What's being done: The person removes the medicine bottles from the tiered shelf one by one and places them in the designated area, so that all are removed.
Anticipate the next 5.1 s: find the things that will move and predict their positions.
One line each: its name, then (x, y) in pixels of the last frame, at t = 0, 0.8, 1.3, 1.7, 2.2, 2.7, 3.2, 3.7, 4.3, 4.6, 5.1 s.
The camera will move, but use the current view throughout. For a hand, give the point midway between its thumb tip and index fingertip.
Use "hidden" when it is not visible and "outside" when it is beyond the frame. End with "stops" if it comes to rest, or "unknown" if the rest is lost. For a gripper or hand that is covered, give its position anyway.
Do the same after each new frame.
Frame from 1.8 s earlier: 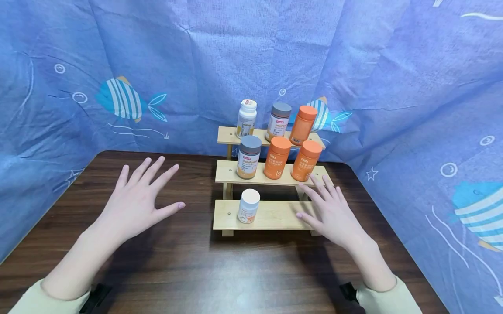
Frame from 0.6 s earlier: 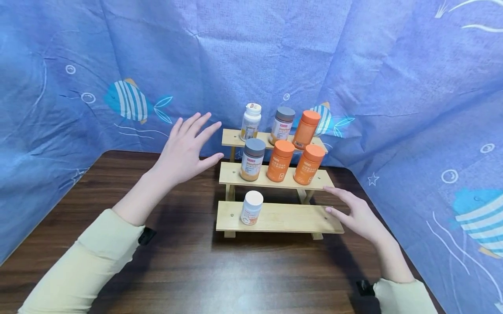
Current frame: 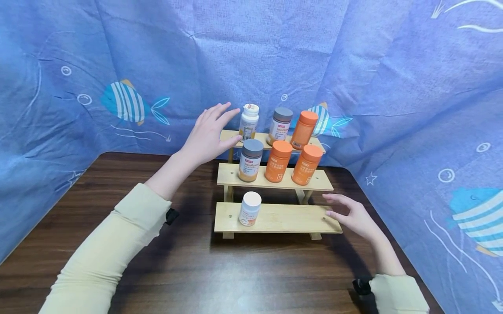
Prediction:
white medicine bottle with yellow label: (248, 123) (248, 123) (249, 123) (249, 123) (245, 123) (239, 124) (224, 131) (210, 142) (204, 154) (201, 157) (198, 160)
left hand: (240, 123) (259, 112) (255, 111) (252, 112) (246, 110) (239, 110) (225, 119) (209, 130) (202, 143) (198, 147) (195, 151)
right hand: (327, 205) (323, 211) (322, 212) (326, 207) (333, 189) (327, 180) stops

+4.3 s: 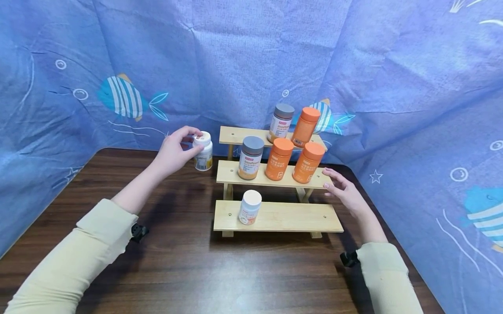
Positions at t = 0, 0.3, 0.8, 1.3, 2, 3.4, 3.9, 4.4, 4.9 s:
left hand: (200, 140) (197, 144) (194, 148) (193, 149) (195, 148) (204, 126) (221, 113) (245, 101) (266, 99)

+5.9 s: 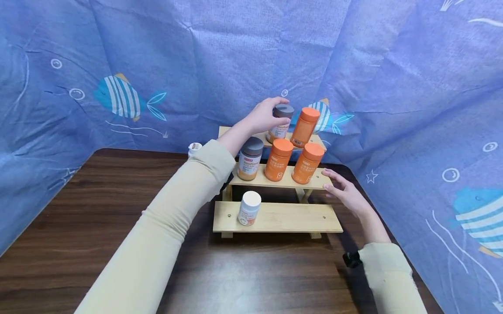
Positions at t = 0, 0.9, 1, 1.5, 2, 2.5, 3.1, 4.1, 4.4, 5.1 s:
gray-capped medicine bottle: (280, 124) (280, 125) (280, 124) (274, 119) (271, 114) (263, 109) (232, 107) (188, 119) (179, 124) (168, 138)
left hand: (291, 109) (289, 112) (288, 112) (281, 104) (278, 98) (267, 92) (236, 88) (186, 101) (176, 106) (165, 123)

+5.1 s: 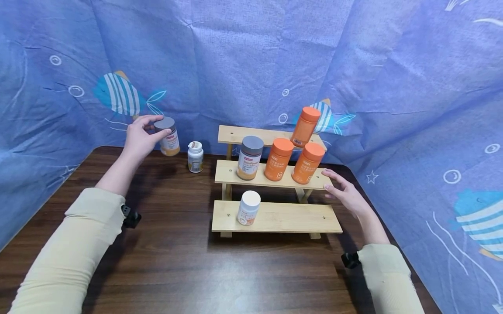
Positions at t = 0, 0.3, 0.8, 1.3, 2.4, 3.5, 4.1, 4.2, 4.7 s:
gray-capped medicine bottle: (167, 137) (169, 142) (173, 150) (175, 156) stops
left hand: (164, 121) (166, 129) (170, 139) (171, 145) (172, 133) (188, 115) (204, 105) (207, 103) (224, 94)

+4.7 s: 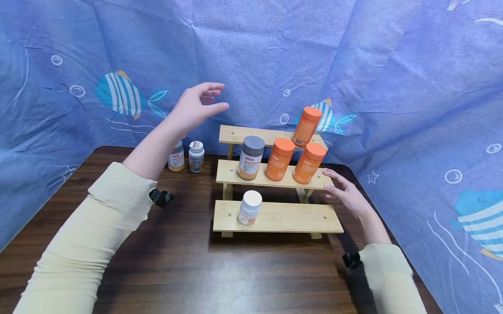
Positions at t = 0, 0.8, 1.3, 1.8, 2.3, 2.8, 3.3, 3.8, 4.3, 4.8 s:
left hand: (225, 93) (266, 87) (289, 91) (301, 95) (309, 102) (314, 113) stops

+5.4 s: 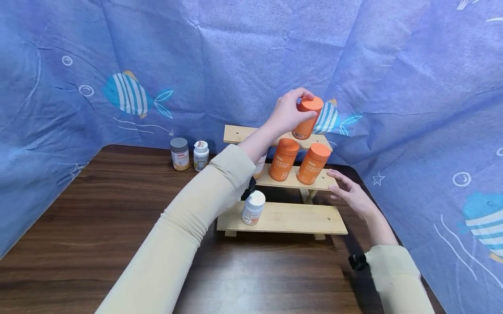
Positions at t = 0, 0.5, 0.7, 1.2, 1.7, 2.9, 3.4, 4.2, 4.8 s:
orange medicine bottle: (307, 118) (295, 109) (289, 108) (272, 107) (250, 106) (191, 118) (175, 129) (161, 138) (156, 149)
left hand: (316, 104) (304, 92) (299, 91) (281, 89) (257, 86) (190, 101) (173, 113) (157, 124) (152, 136)

